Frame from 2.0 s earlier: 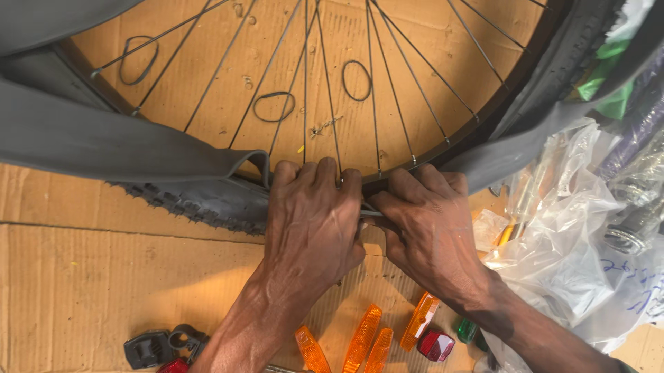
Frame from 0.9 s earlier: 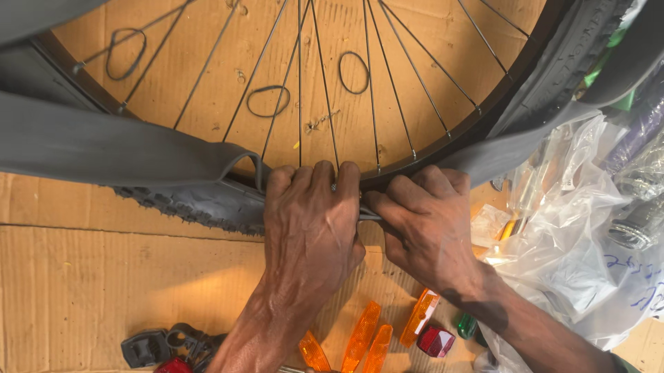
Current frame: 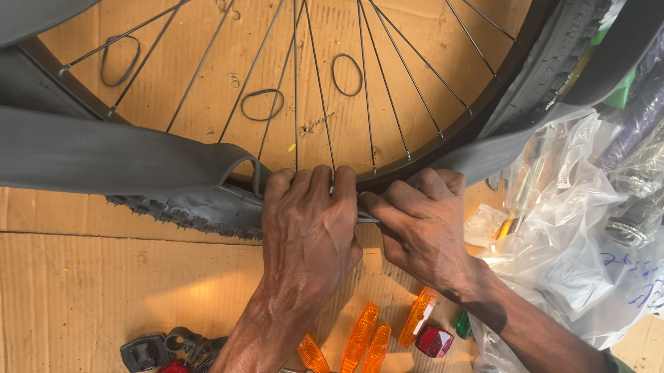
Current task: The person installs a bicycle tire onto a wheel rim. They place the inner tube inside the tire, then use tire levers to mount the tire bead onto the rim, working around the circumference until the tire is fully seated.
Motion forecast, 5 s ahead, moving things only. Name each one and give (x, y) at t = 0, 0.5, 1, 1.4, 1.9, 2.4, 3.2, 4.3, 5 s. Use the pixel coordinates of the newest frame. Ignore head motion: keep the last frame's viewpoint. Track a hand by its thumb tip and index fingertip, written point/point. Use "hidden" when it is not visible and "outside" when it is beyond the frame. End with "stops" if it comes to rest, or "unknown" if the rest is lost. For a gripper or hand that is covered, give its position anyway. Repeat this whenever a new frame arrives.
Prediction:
spoked bicycle wheel with black knobby tire: (314, 89) (319, 91) (338, 111) (342, 112) (344, 111) (343, 92) (336, 99) (345, 133) (345, 134)
flat black rubber inner tube: (202, 166) (200, 170) (193, 170) (187, 179) (187, 181) (191, 177) (195, 173) (196, 176) (194, 183)
small valve nut: hidden (338, 283) (338, 283) (350, 262) hidden hidden hidden hidden hidden
left hand: (340, 229)/(342, 197) (351, 222)/(345, 194) (364, 228)/(346, 196) (348, 231)/(341, 198) (346, 229)/(346, 210) (339, 234)/(343, 208) (336, 224)/(342, 199) (346, 221)/(344, 174) (345, 227)/(345, 197)
right hand: (385, 223)/(360, 198) (370, 234)/(368, 174) (368, 240)/(362, 190) (378, 298)/(360, 276) (388, 321)/(372, 309) (364, 175)/(348, 171) (356, 187)/(343, 182) (340, 170)/(306, 128) (351, 183)/(310, 127)

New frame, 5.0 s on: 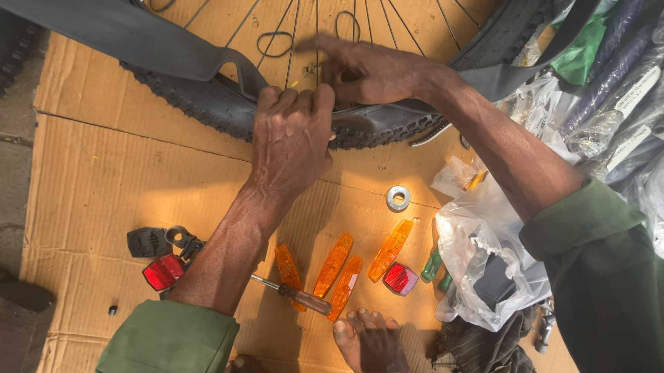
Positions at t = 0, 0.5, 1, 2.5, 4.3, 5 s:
spoked bicycle wheel with black knobby tire: (327, 46) (325, 31) (324, 40) outside (319, 14) (313, 23)
flat black rubber inner tube: (205, 62) (205, 65) (202, 65) (207, 64) (435, 123) (430, 57)
left hand: (321, 136)/(322, 100) (321, 141)/(318, 116) (322, 142)/(319, 112) (323, 134)/(320, 115) (261, 156)/(273, 99) (283, 105)/(265, 109)
right hand: (330, 95)/(303, 48) (327, 102)/(303, 65) (327, 97)/(306, 63) (316, 72)/(299, 46) (345, 297)/(352, 270) (344, 316)/(343, 314)

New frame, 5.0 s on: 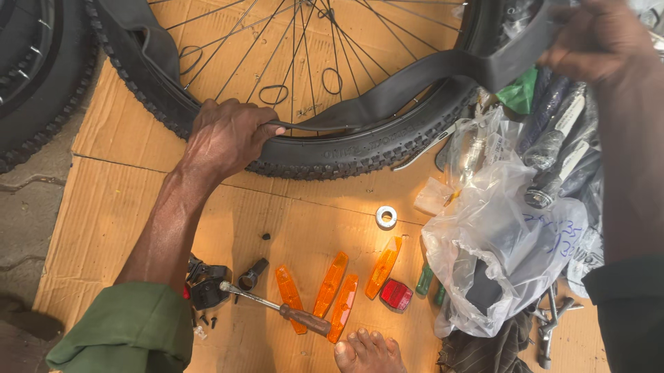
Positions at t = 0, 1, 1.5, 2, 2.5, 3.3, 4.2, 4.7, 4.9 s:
spoked bicycle wheel with black knobby tire: (303, 66) (306, 67) (305, 71) (302, 77) (302, 79) (300, 81) (305, 55) (304, 51) (302, 56)
flat black rubber inner tube: (399, 91) (344, 95) (315, 113) (328, 122) (448, 91) (448, 81) (458, 5) (422, 95) (425, 110)
left hand: (281, 129)/(266, 134) (270, 105)/(251, 129) (256, 115)/(263, 104) (262, 137)/(264, 125) (260, 186)/(259, 139) (255, 184)/(256, 161) (253, 184)/(258, 143) (316, 153)/(320, 130) (322, 151)/(325, 134)
right hand: (347, 344)/(344, 338) (347, 355)/(342, 339) (348, 356)/(343, 339) (339, 332)/(333, 311) (387, 184)/(373, 142) (380, 183)/(373, 163) (436, 92)/(442, 71) outside (491, 29)/(484, 1)

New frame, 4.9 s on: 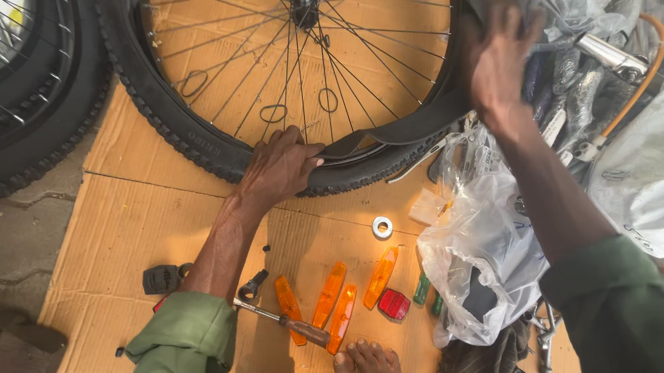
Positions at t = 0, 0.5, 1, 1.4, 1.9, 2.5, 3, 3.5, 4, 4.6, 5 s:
spoked bicycle wheel with black knobby tire: (299, 77) (300, 85) (298, 86) (298, 96) (299, 95) (300, 75) (300, 74) (302, 80) (301, 79) (302, 84) (303, 89)
flat black rubber inner tube: (415, 124) (440, 107) (438, 106) (431, 112) (416, 104) (440, 84) (401, 137) (424, 119) (420, 124) (428, 119) (430, 122)
left hand: (318, 164)/(321, 148) (319, 164)/(320, 158) (315, 216)/(317, 155) (308, 208)/(311, 156) (310, 213)/(306, 171) (264, 197)/(280, 164) (296, 155)/(291, 148) (294, 158)/(292, 149) (293, 161)/(294, 147) (295, 157)/(294, 147) (286, 207)/(294, 144)
right hand: (473, 50)/(465, 25) (394, 152)/(364, 143) (386, 152)/(365, 141) (380, 200)/(357, 149) (364, 193)/(357, 157) (368, 149)/(356, 122) (404, 77)/(413, 42) (481, 27)/(455, 41) (493, 66)/(497, 38) (372, 148)/(348, 139) (353, 199)/(345, 148)

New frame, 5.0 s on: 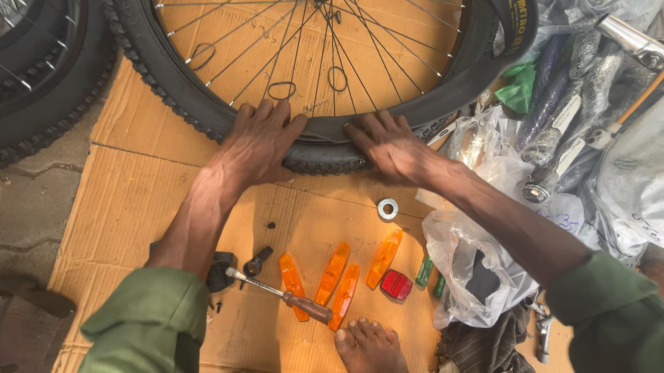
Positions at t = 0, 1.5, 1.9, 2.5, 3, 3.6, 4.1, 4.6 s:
flat black rubber inner tube: (441, 100) (415, 91) (420, 87) (343, 110) (338, 125) (436, 74) (440, 71) (369, 107)
left hand: (291, 184)/(301, 120) (307, 144)/(287, 92) (293, 123)/(308, 114) (294, 123)/(304, 110) (314, 174)/(304, 118) (304, 178)/(295, 132) (275, 172)/(283, 141) (315, 119)/(315, 113)
right hand: (358, 179)/(353, 126) (461, 34)/(470, 5) (502, 11)/outside (376, 120)/(356, 111) (362, 172)/(354, 129) (356, 169)/(354, 139) (360, 155)/(349, 115) (398, 112)/(382, 102)

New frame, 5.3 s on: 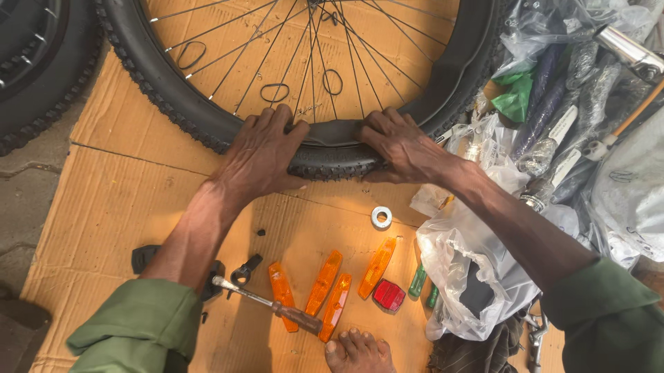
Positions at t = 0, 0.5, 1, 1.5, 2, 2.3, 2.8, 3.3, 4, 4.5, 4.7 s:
flat black rubber inner tube: (420, 106) (423, 84) (448, 58) (418, 103) (418, 102) (425, 96) (373, 130) (331, 136) hidden hidden hidden
left hand: (301, 190)/(303, 130) (297, 180)/(299, 143) (257, 151)/(275, 135) (286, 179)/(297, 131) (285, 188)/(291, 148) (293, 198)/(301, 157) (347, 184)/(346, 138) (296, 193)/(301, 127) (293, 193)/(294, 151) (330, 188)/(320, 155) (294, 192)/(295, 155)
right hand: (369, 183)/(363, 140) (367, 181)/(363, 145) (381, 152)/(371, 113) (353, 169)/(344, 138) (357, 189)/(328, 128) (361, 188)/(336, 145) (397, 137)/(389, 107) (364, 150)/(350, 129) (367, 187)/(349, 144) (355, 189)/(339, 149) (374, 187)/(355, 133)

